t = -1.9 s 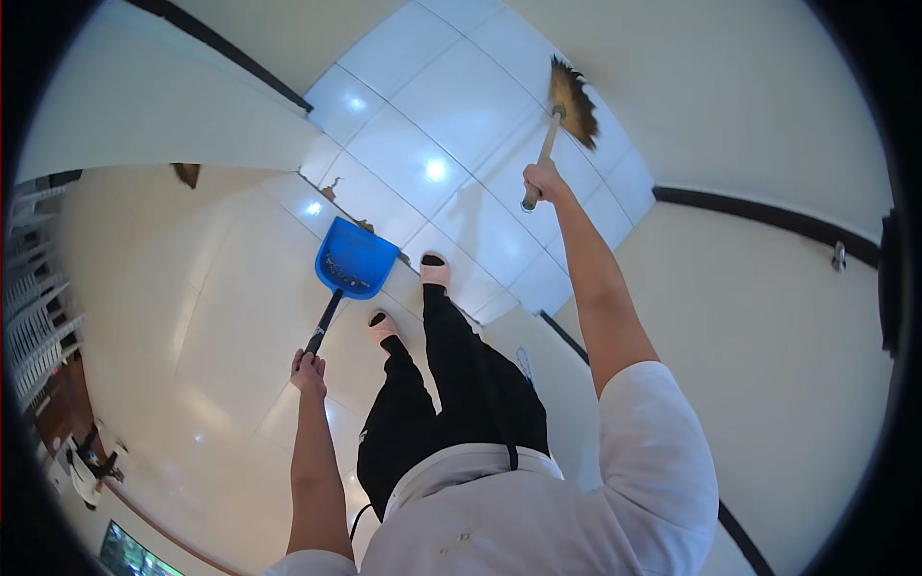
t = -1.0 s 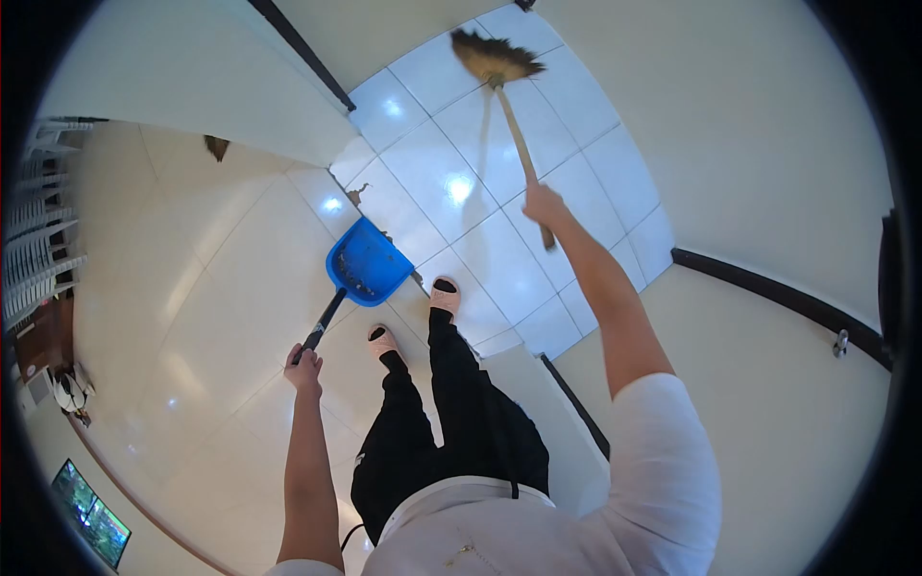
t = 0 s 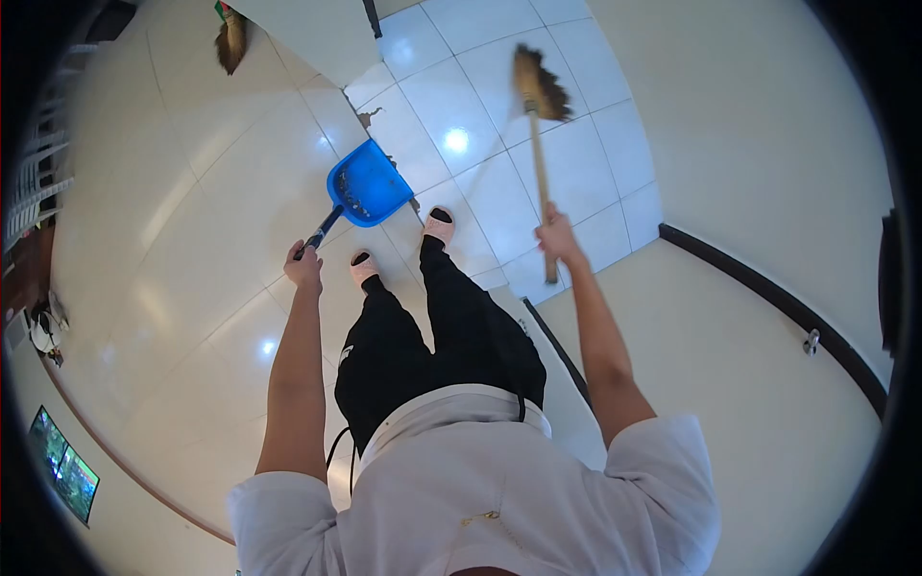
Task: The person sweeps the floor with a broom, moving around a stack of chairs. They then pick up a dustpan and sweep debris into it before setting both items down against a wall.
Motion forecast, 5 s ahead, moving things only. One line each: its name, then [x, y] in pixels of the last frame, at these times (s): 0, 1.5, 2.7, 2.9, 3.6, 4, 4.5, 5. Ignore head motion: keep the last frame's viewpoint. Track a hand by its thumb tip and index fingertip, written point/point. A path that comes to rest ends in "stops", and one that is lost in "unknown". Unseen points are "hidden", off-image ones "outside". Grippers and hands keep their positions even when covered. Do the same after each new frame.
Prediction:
straw broom with wooden handle: [537, 148] [436, 180] [363, 208] [344, 235] [333, 179] [320, 142] [320, 94] [355, 212]
blue dustpan with black handle: [363, 190] [339, 204] [329, 212] [320, 217] [309, 201] [308, 199] [301, 192] [315, 208]
left hand: [311, 243]/[303, 236] [299, 254]/[293, 250] [302, 245]/[300, 244] [297, 255]/[296, 255] [293, 242]/[292, 242] [294, 249]/[293, 249] [294, 241]/[295, 243] [300, 249]/[300, 249]
right hand: [539, 226]/[543, 206] [472, 259]/[474, 232] [380, 251]/[383, 231] [388, 274]/[385, 248] [360, 206]/[360, 195] [355, 171]/[355, 153] [340, 113]/[343, 108] [414, 246]/[411, 227]

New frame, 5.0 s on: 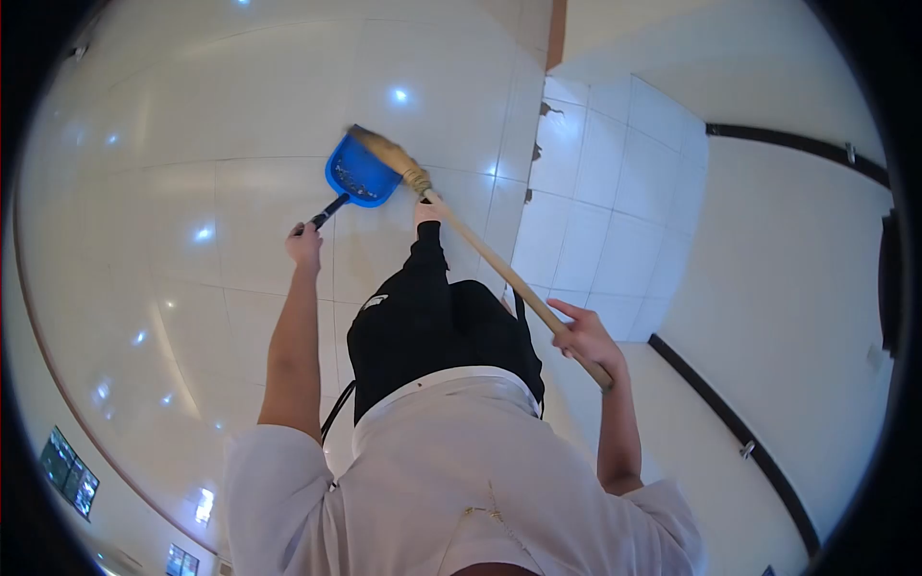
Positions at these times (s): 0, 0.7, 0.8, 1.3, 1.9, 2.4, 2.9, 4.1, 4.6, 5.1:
straw broom with wooden handle: [468, 235] [553, 250] [523, 256] [532, 294] [534, 222] [585, 289] [673, 270] [704, 114] [670, 94] [593, 157]
blue dustpan with black handle: [360, 174] [390, 192] [386, 194] [380, 198] [390, 188] [403, 193] [468, 165] [566, 78] [549, 62] [436, 126]
left hand: [311, 223]/[309, 222] [326, 220]/[319, 214] [327, 221]/[320, 215] [314, 228]/[307, 222] [334, 219]/[325, 212] [332, 228]/[325, 222] [381, 197]/[369, 194] [530, 92]/[509, 88] [516, 68]/[499, 68] [414, 131]/[395, 128]
right hand: [559, 342]/[550, 306] [521, 291]/[523, 290] [492, 309]/[496, 303] [569, 401]/[572, 369] [524, 267]/[531, 252] [604, 400]/[611, 365] [657, 276]/[657, 276] [731, 175]/[720, 160] [717, 148]/[699, 136] [653, 208]/[643, 189]

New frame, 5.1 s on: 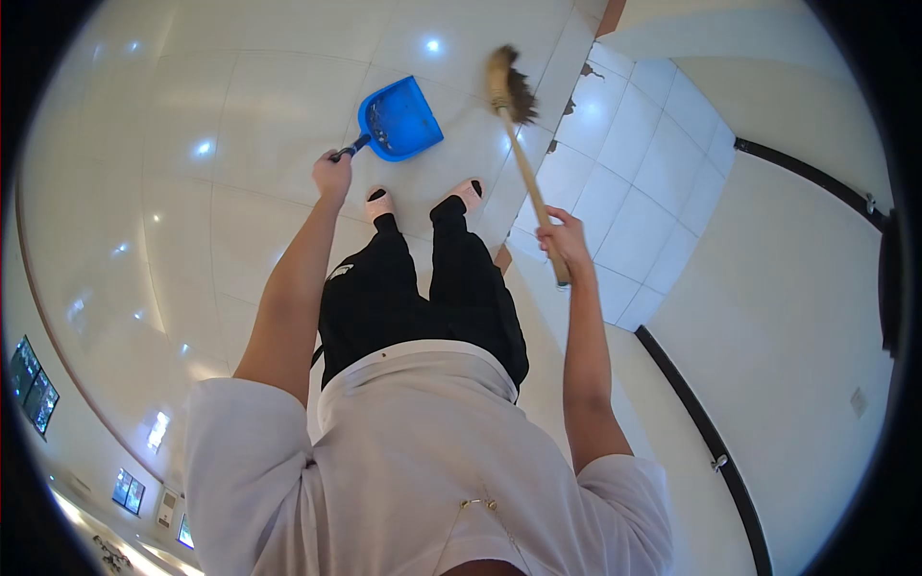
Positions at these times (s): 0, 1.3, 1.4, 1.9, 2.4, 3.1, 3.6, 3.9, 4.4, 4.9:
straw broom with wooden handle: [520, 156] [351, 256] [388, 245] [364, 272] [368, 277] [328, 334] [355, 360] [352, 339] [341, 377] [250, 259]
blue dustpan with black handle: [395, 124] [280, 203] [272, 210] [263, 221] [267, 220] [279, 296] [278, 332] [288, 346] [286, 358] [284, 346]
left hand: [375, 128]/[363, 124] [250, 256]/[247, 251] [243, 270]/[239, 264] [233, 257]/[228, 250] [235, 274]/[231, 266] [267, 330]/[263, 327] [281, 377]/[278, 371] [291, 378]/[289, 374] [288, 385]/[289, 381] [298, 387]/[298, 383]
right hand: [574, 206]/[574, 188] [450, 367]/[452, 324] [476, 384]/[484, 340] [393, 344]/[405, 314] [445, 403]/[453, 359] [389, 375]/[385, 347] [408, 411]/[413, 388] [388, 371]/[390, 357] [412, 435]/[412, 410] [290, 283]/[290, 270]

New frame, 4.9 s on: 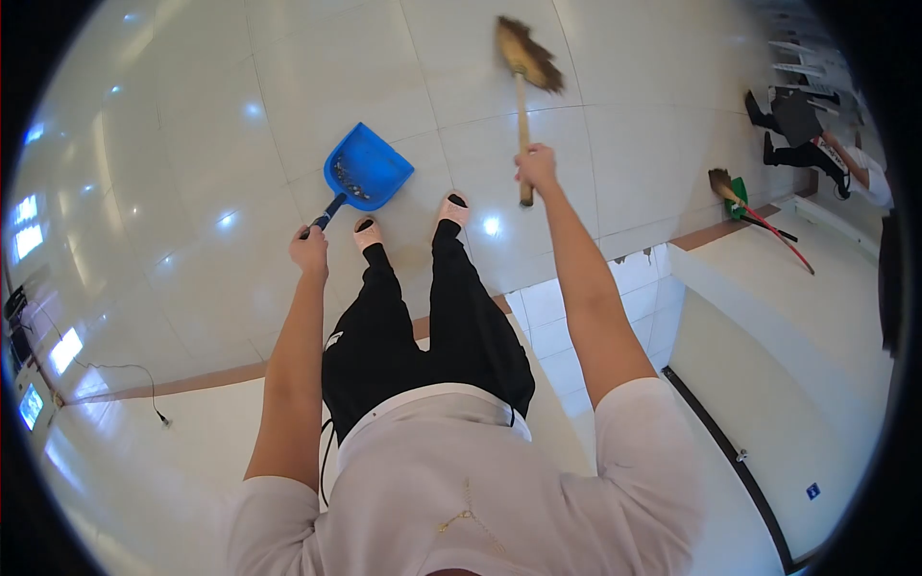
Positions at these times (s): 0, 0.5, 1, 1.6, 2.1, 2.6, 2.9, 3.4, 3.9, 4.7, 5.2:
straw broom with wooden handle: [521, 105] [501, 202] [639, 199] [575, 22] [554, 88] [643, 45] [699, 81] [723, 28] outside [513, 42] outside
blue dustpan with black handle: [363, 173] [369, 169] [392, 149] [429, 96] [413, 110] [368, 164] [371, 188] [400, 109] [423, 40] [346, 143] [329, 127]
left hand: [317, 223]/[309, 220] [318, 227]/[310, 225] [335, 226]/[326, 222] [389, 161]/[378, 166] [389, 174]/[378, 178] [363, 270]/[355, 268] [371, 293]/[366, 290] [365, 255]/[363, 254] [368, 158]/[366, 165] [351, 237]/[345, 243] [346, 210]/[340, 218]
right hand: [519, 157]/[523, 151] [597, 268]/[581, 249] [637, 245]/[639, 242] [585, 68]/[584, 64] [665, 134]/[638, 110] [723, 98]/[708, 99] [734, 110]/[732, 117] [720, 27]/[717, 33] outside [726, 49]/[687, 41] outside

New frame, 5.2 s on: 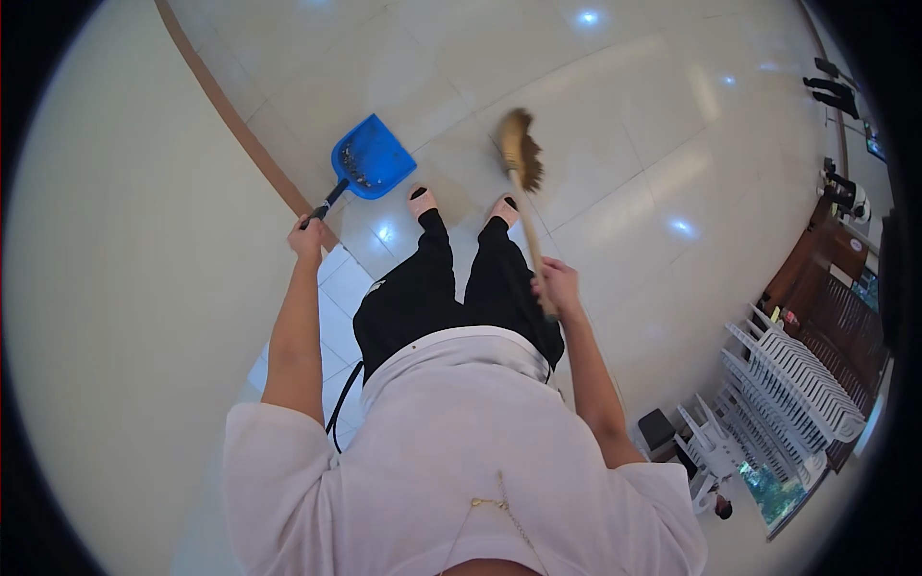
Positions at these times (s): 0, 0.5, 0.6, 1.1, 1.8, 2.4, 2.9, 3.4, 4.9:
straw broom with wooden handle: [521, 203] [449, 243] [483, 279] [515, 420] [278, 449] [126, 384] [168, 206] [220, 48] [353, 294]
blue dustpan with black handle: [369, 161] [352, 174] [350, 186] [411, 208] [352, 255] [281, 275] [336, 223] [309, 120] [454, 339]
left hand: [317, 215]/[310, 210] [308, 212]/[305, 209] [304, 222]/[305, 219] [322, 233]/[321, 223] [276, 180]/[291, 173] [259, 170]/[269, 170] [394, 156]/[399, 163] [361, 96]/[366, 107] [503, 334]/[509, 337]
right hand: [544, 265]/[540, 257] [551, 329]/[537, 315] [557, 358]/[545, 337] [480, 458]/[498, 435] [237, 454]/[260, 450] [94, 374]/[113, 376] [144, 195]/[157, 205] [216, 30]/[218, 36] [371, 208]/[361, 219]

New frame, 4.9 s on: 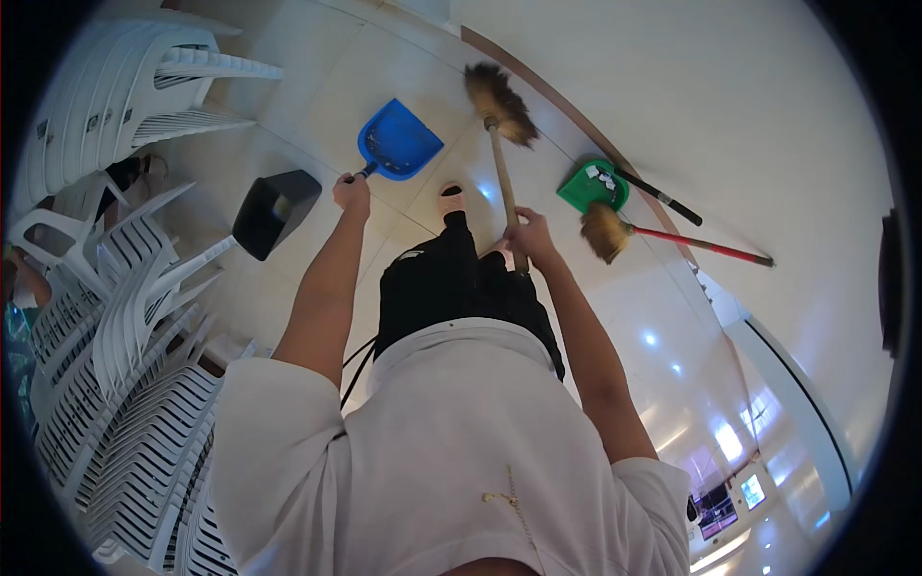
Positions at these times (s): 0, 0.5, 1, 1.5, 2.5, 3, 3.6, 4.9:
straw broom with wooden handle: [500, 158] [519, 248] [533, 181] outside [362, 18] [413, 53] [402, 61] [392, 101]
blue dustpan with black handle: [395, 144] [418, 160] [385, 167] [328, 105] [327, 99] [349, 110] [372, 114] [345, 125]
left hand: [362, 177]/[355, 176] [374, 188]/[367, 187] [334, 220]/[335, 219] [317, 178]/[316, 181] [310, 153]/[310, 158] [323, 159]/[318, 162] [356, 152]/[353, 156] [339, 157]/[336, 160]
right hand: [517, 236]/[521, 216] [590, 338]/[584, 308] [595, 273]/[589, 234] outside [432, 18]/[439, 19] [496, 59]/[494, 62] [447, 73]/[445, 79] [463, 99]/[469, 100]

